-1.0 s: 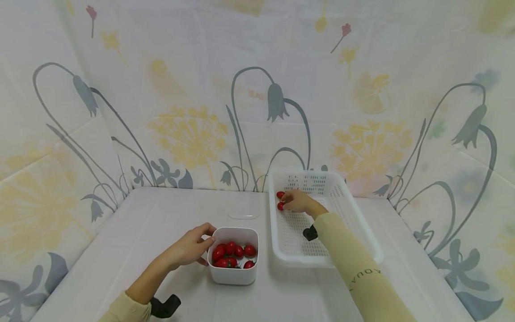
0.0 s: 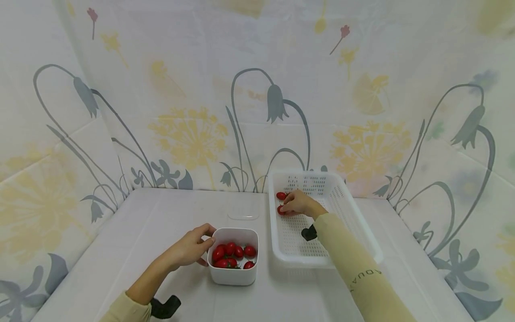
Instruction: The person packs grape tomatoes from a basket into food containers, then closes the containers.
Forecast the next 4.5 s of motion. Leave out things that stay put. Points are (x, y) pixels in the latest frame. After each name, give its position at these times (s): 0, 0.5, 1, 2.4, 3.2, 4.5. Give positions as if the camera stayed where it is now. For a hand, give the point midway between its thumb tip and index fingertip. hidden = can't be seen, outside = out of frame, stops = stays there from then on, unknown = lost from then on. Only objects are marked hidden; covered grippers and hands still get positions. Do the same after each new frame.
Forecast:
red grape tomato: (281, 210) (280, 211) (281, 210) (256, 233) hidden (241, 258)
right hand: (284, 208) (282, 208) (283, 208) (259, 232) (235, 246) (260, 236)

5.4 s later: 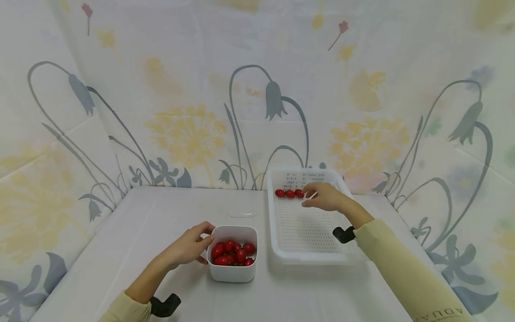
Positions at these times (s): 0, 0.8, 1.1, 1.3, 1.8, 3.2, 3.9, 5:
red grape tomato: (299, 193) (299, 193) (297, 195) (295, 199) (286, 208) (280, 212) (274, 213) (234, 236)
right hand: (303, 199) (303, 194) (300, 197) (298, 200) (288, 209) (282, 212) (276, 213) (236, 236)

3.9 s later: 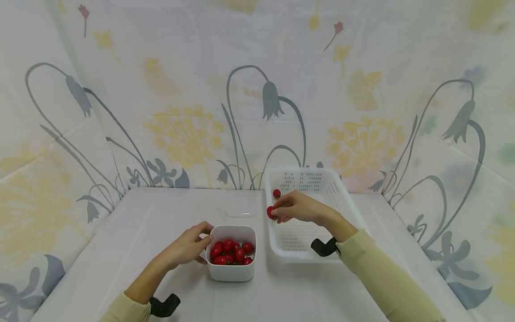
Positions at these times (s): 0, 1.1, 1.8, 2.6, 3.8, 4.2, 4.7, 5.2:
red grape tomato: (272, 212) (232, 235) (226, 246) (231, 251) stops
right hand: (274, 213) (235, 235) (225, 244) (246, 232) (292, 202) (299, 195) (292, 199) (286, 200)

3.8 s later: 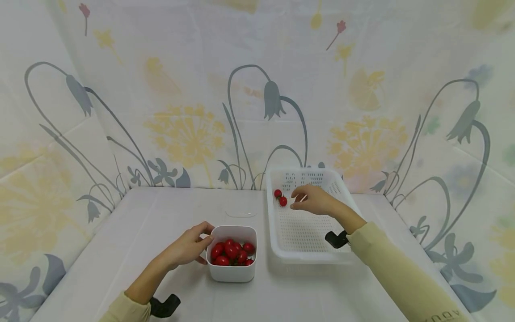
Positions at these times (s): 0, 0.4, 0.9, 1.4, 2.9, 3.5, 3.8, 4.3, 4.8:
red grape tomato: (283, 201) (283, 201) (283, 201) (283, 202) (281, 208) (280, 207) (278, 209) (268, 216) (250, 226)
right hand: (293, 203) (300, 195) (293, 199) (287, 200) (281, 207) (281, 208) (279, 209) (270, 216) (252, 226)

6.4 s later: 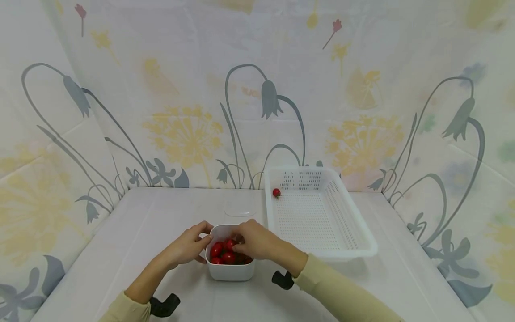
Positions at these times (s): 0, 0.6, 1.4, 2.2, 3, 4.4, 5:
red grape tomato: (276, 192) (276, 192) (276, 192) (276, 192) (276, 192) (276, 202) (276, 208)
right hand: (231, 243) (254, 231) (282, 202) (287, 193) (280, 195) (279, 204) (281, 210)

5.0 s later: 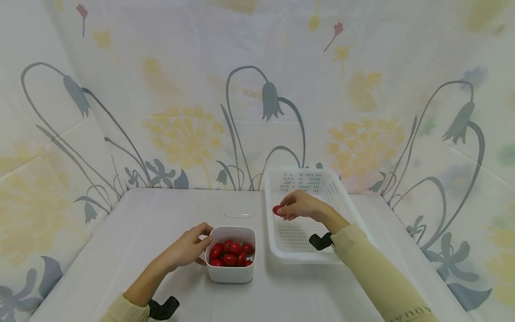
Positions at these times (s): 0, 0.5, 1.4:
red grape tomato: (277, 209) (274, 213) (232, 232)
right hand: (281, 211) (278, 215) (235, 235)

